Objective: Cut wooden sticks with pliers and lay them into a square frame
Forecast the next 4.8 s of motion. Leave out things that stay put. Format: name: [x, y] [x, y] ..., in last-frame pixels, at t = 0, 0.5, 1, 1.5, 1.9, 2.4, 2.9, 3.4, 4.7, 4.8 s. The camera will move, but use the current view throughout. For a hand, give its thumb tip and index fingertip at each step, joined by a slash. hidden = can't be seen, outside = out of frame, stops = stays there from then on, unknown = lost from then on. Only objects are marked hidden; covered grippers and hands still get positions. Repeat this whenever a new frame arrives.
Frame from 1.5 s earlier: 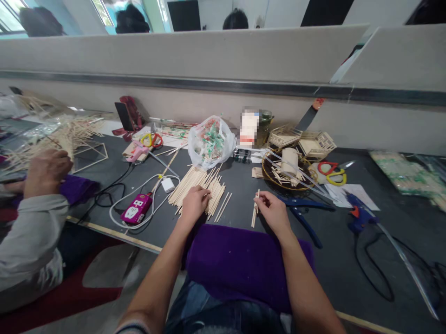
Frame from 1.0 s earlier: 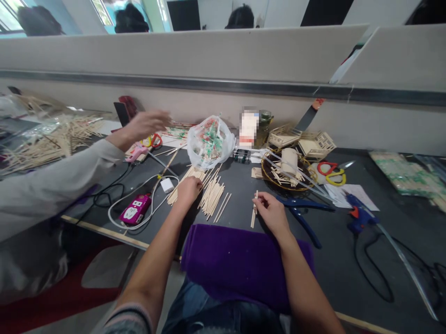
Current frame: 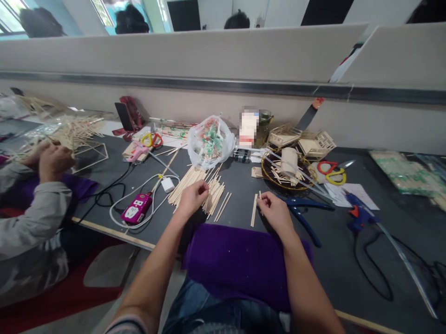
left hand: [206, 192]/[209, 192] [220, 200]/[219, 201] [210, 183]/[211, 184] [215, 173]/[214, 173] [215, 165]/[214, 166] [190, 175]/[190, 178] [209, 192]/[203, 192] [216, 195]/[212, 191] [202, 182]/[203, 183] [202, 181]/[202, 183]
right hand: [258, 199]/[258, 201] [258, 198]/[256, 199] [257, 198]/[255, 199] [254, 199]/[253, 200] [254, 198]/[253, 200] [253, 200]/[252, 201] [251, 201]/[250, 202] stops

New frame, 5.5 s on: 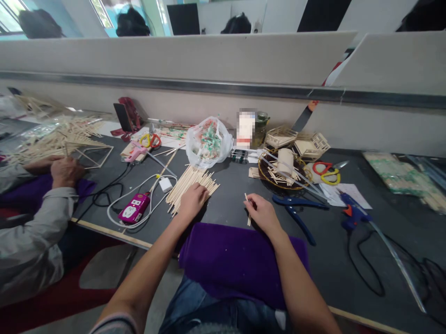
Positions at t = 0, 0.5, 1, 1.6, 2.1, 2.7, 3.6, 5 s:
short wooden stick: [247, 203] [247, 204] [247, 203] [247, 204] [246, 204] [245, 204] [246, 203] [237, 195]
left hand: [206, 191]/[206, 193] [196, 194]/[197, 194] [198, 189]/[199, 191] [194, 189]/[194, 191] [221, 203]/[221, 207] [180, 201]/[184, 199] [190, 189]/[191, 191] [233, 191]/[229, 192]
right hand: [246, 201]/[245, 203] [246, 202]/[245, 204] [246, 202]/[245, 203] [246, 203]/[245, 204] [245, 203]/[244, 204] [244, 203]/[243, 204] [245, 201]/[243, 202] [235, 193]/[234, 192]

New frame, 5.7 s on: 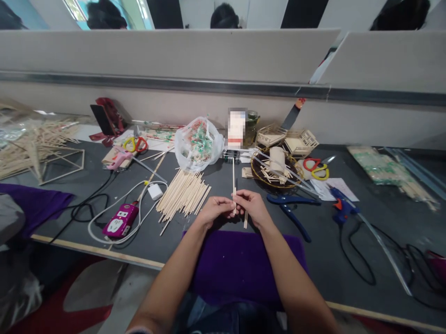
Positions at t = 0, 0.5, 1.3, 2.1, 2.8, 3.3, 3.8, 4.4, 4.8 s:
blue cutting pliers: [285, 204] [285, 204] [285, 204] [285, 204] [285, 204] [282, 204] [249, 209] stops
long wooden stick: [233, 184] [234, 188] [235, 193] [234, 184] [232, 186] [232, 184] [240, 187] [242, 196] [247, 199]
left hand: [238, 204]/[237, 207] [235, 202]/[237, 202] [235, 201]/[237, 200] [237, 199]/[236, 199] [238, 201]/[235, 201] [237, 201]/[235, 200] [235, 206]/[235, 212] [230, 204]/[230, 212] [230, 204]/[231, 212]
right hand: [232, 197]/[231, 195] [233, 197]/[232, 197] [234, 198]/[231, 199] [233, 194]/[230, 194] [285, 216]/[293, 191] [288, 218]/[284, 199] [259, 220]/[250, 202] [253, 216]/[246, 200] [252, 218]/[246, 203]

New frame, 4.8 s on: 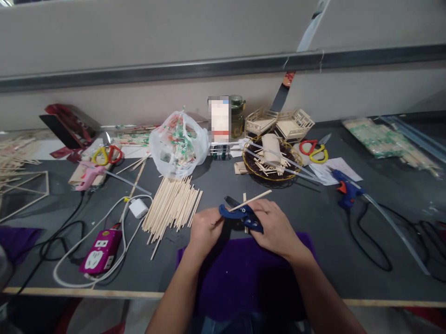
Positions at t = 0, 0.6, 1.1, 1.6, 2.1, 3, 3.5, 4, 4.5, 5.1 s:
blue cutting pliers: [246, 217] [249, 221] [249, 220] [248, 214] [249, 216] [256, 210] [257, 208] [258, 203] stops
long wooden stick: [244, 203] [255, 209] [252, 206] [250, 196] [252, 198] [256, 194] [259, 189] [257, 186] stops
left hand: [226, 213]/[228, 221] [225, 217]/[231, 222] [227, 216]/[232, 219] [232, 207]/[236, 212] [235, 209]/[237, 216] [221, 209]/[226, 206] [243, 200]/[243, 208] [242, 196]/[245, 204] [239, 197]/[242, 205] [239, 195]/[241, 204]
right hand: [253, 224]/[244, 207] [252, 223]/[243, 217] [253, 226]/[244, 219] [254, 219]/[250, 217] [252, 223]/[249, 218] [260, 218]/[256, 213] [258, 218]/[255, 212] [254, 211]/[255, 211] stops

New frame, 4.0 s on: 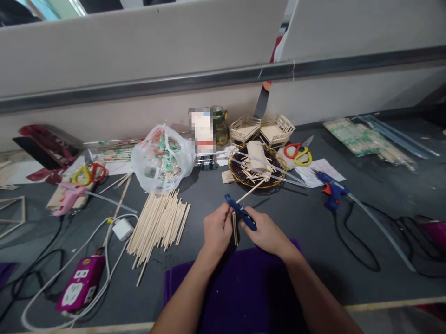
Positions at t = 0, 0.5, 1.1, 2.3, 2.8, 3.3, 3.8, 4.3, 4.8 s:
blue cutting pliers: [245, 216] [242, 218] [242, 216] [242, 215] [280, 200] [281, 201] [279, 201] [277, 202] [276, 203]
long wooden stick: [244, 197] [241, 197] [241, 197] hidden [214, 196] hidden hidden hidden hidden
short wooden stick: hidden hidden hidden hidden [210, 198] [210, 200] [210, 201] [210, 203] [218, 206]
cut wooden stick piece: hidden hidden hidden hidden hidden hidden [229, 173] [220, 212] [226, 216]
left hand: [229, 209]/[233, 216] [226, 210]/[230, 217] [226, 208]/[229, 216] [227, 206]/[227, 216] [221, 197]/[221, 196] [250, 177]/[250, 179] [230, 188]/[233, 192] [222, 205]/[220, 205] [228, 209]/[228, 210]
right hand: [243, 223]/[243, 223] [242, 225]/[241, 225] [244, 225]/[242, 225] [244, 224]/[241, 222] [267, 203]/[267, 195] [266, 203]/[268, 196] [264, 204]/[266, 197] [263, 207]/[265, 198] [262, 208]/[264, 199]

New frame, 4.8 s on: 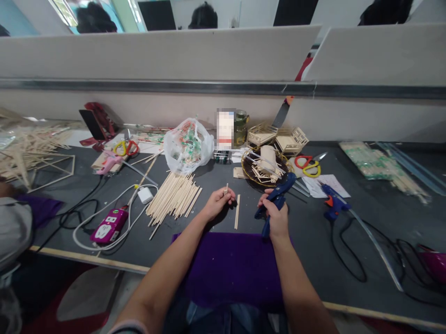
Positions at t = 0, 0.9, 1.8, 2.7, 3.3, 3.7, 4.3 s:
blue cutting pliers: [277, 196] [266, 197] [262, 199] [273, 196] [267, 199] [275, 199] [262, 203]
short wooden stick: [226, 190] [229, 197] [238, 206] [231, 218] stops
cut wooden stick piece: [231, 199] [232, 192] [248, 203] [250, 208] [247, 209] [230, 190] [232, 187]
left hand: [235, 193]/[234, 197] [239, 200]/[243, 192] [247, 214]/[246, 192] [232, 200]/[236, 200] [251, 215]/[251, 217] [232, 194]/[233, 194] [234, 194]/[235, 195]
right hand: [264, 198]/[267, 192] [250, 204]/[255, 197] [245, 204]/[251, 200] [253, 200]/[261, 197] [247, 203]/[254, 201] [256, 200]/[260, 197] [254, 205]/[254, 199]

